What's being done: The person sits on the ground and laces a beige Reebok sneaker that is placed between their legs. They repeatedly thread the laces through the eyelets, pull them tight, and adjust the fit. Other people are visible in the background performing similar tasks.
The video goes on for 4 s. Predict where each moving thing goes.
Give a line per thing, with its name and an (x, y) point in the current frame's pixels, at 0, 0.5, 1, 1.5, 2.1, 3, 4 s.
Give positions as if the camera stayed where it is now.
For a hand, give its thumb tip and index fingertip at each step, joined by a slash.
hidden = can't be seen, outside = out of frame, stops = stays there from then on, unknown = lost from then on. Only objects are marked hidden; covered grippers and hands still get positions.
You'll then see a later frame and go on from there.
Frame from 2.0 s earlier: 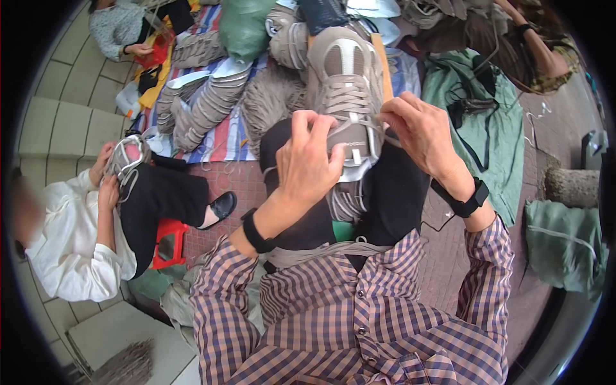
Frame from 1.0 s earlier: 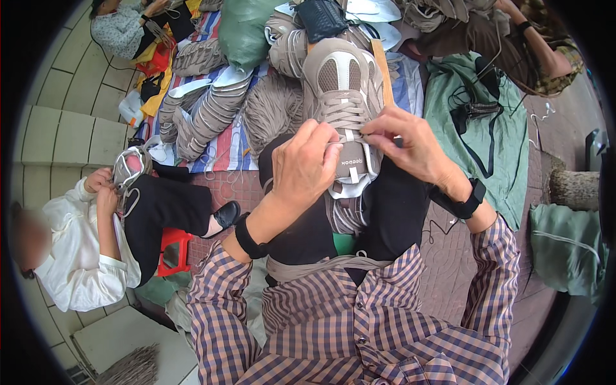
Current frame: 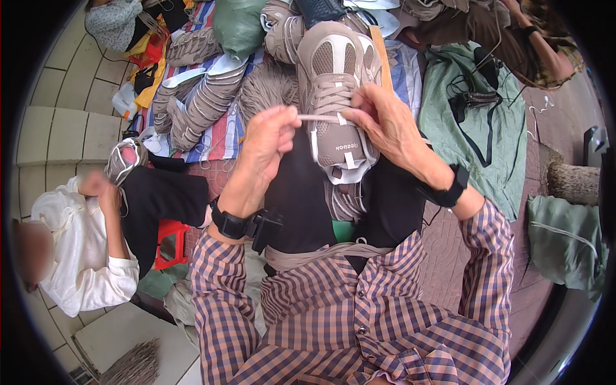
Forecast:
beige shoelace: (331, 108) (347, 111) (342, 116) (346, 114) (343, 120) (346, 117) (346, 108)
left hand: (294, 108)/(294, 118) (321, 133)/(308, 140) (307, 136)/(316, 119) (318, 140)/(320, 138) (173, 157)/(175, 156) (280, 138)/(286, 137) (327, 148)/(317, 129)
right hand: (348, 117)/(360, 111) (383, 135)/(391, 127) (414, 151)/(402, 154) (422, 143)/(422, 145) (495, 149)/(490, 136) (419, 128)/(414, 133) (371, 149)/(382, 118)

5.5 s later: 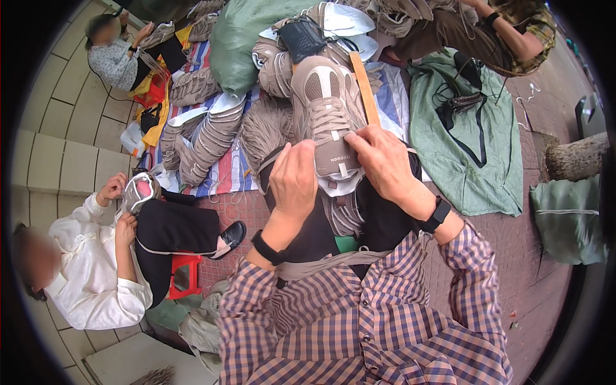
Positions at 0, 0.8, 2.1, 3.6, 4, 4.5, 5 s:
beige shoelace: (330, 125) (327, 131) (334, 137) (335, 139) (337, 123) (330, 134) (324, 138)
left hand: (307, 154)/(313, 142) (320, 181)/(322, 169) (333, 199)/(331, 184) (262, 176)/(263, 164) (331, 156)/(337, 147) (158, 160)/(161, 147) (158, 208)/(160, 199)
right hand: (363, 152)/(352, 140) (363, 206)/(351, 199) (454, 181)/(449, 177) (398, 168)/(395, 168) (399, 273)/(382, 278) (508, 134)/(504, 127) (431, 120)/(424, 117)

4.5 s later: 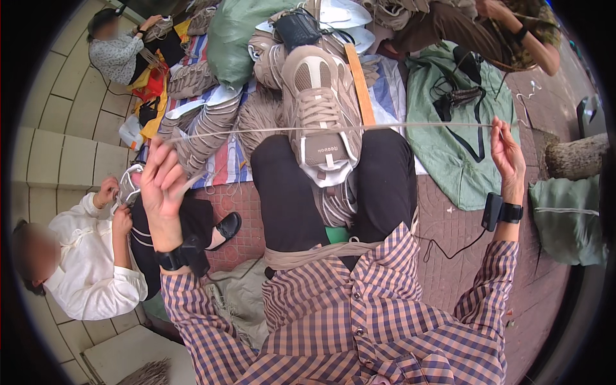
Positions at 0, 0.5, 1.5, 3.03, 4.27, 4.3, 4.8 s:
left hand: (152, 148)/(155, 135) (154, 197)/(157, 188) (310, 143)/(310, 141) (327, 245)/(330, 241) (346, 184)/(344, 171) (353, 183)/(351, 169) (357, 157)/(350, 152)
right hand: (506, 128)/(502, 121) (426, 111)/(419, 108) (360, 131)/(362, 124) (362, 249)/(360, 244) (348, 134)/(346, 125) (349, 133)/(347, 125) (378, 117)/(371, 120)

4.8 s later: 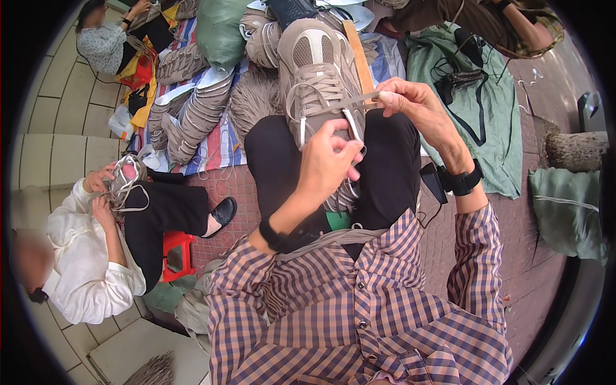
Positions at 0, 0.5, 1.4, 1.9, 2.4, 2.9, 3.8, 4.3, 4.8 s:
left hand: (359, 140)/(350, 133) (287, 180)/(283, 181) (145, 138)/(147, 124) (291, 136)/(289, 132) (309, 136)/(300, 125) (293, 132)/(299, 123) (340, 135)/(338, 118) (342, 133)/(341, 119) (327, 193)/(328, 193)
right hand: (382, 96)/(374, 100) (372, 105)/(366, 110) (404, 130)/(399, 140) (485, 117)/(480, 97) (469, 105)/(463, 99) (364, 132)/(359, 127) (366, 133)/(358, 123) (348, 119)/(354, 120) (369, 123)/(369, 111)

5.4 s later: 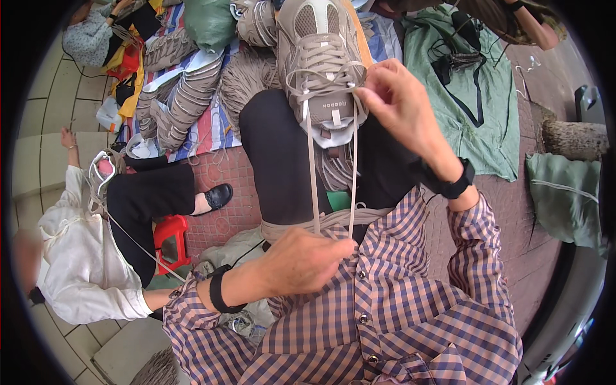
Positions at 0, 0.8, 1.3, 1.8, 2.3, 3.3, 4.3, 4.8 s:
beige Reebok sneaker upper: (322, 65) (315, 66) (303, 59) (306, 59) (393, 139) (390, 139) (347, 153) (347, 153)
beige shoelace: (324, 81) (325, 81) (326, 89) (359, 137) (407, 174) hidden hidden hidden
left hand: (336, 258)/(340, 256) (304, 104)/(300, 91) (257, 87)/(246, 72) (320, 74)/(296, 41) (262, 43)/(261, 42) (272, 52)/(269, 54) (295, 110)/(279, 100) (287, 84)/(276, 84)
right hand: (356, 93)/(369, 92) (376, 91)/(375, 82) (305, 33)/(298, 9) (354, 97)/(344, 80) (472, 146)/(478, 131) (403, 185)/(396, 176) (383, 72)/(393, 78) (356, 71)/(372, 74)

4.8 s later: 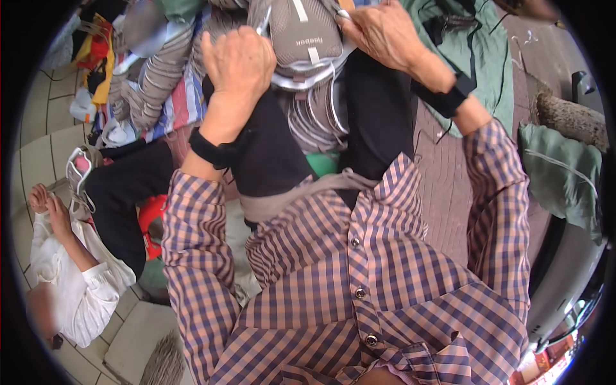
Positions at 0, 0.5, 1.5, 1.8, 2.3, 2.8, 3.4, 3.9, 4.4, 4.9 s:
beige Reebok sneaker upper: (300, 29) (298, 23) (298, 23) (298, 23) (299, 21) (304, 23) (309, 27) (292, 17) (302, 22) (302, 24)
beige shoelace: hidden (335, 177) (289, 44) (322, 48) (320, 62) (321, 66) (322, 82) (312, 59) (316, 69) (317, 61)
left hand: (263, 42)/(250, 43) (320, 163)/(321, 153) (127, 136)/(124, 128) (113, 179)/(110, 170) (265, 12)/outside (295, 18)/outside (306, 16)/outside (273, 29)/(274, 3) (283, 34)/(285, 2) (286, 31)/(284, 4)
right hand: (343, 24)/(361, 29) (360, 171)/(362, 163) (498, 50)/(494, 34) (501, 44)/(494, 35) outside (322, 1)/(322, 1) (327, 15)/(330, 20) (310, 2)/outside (315, 2)/(317, 1) outside/(314, 7)

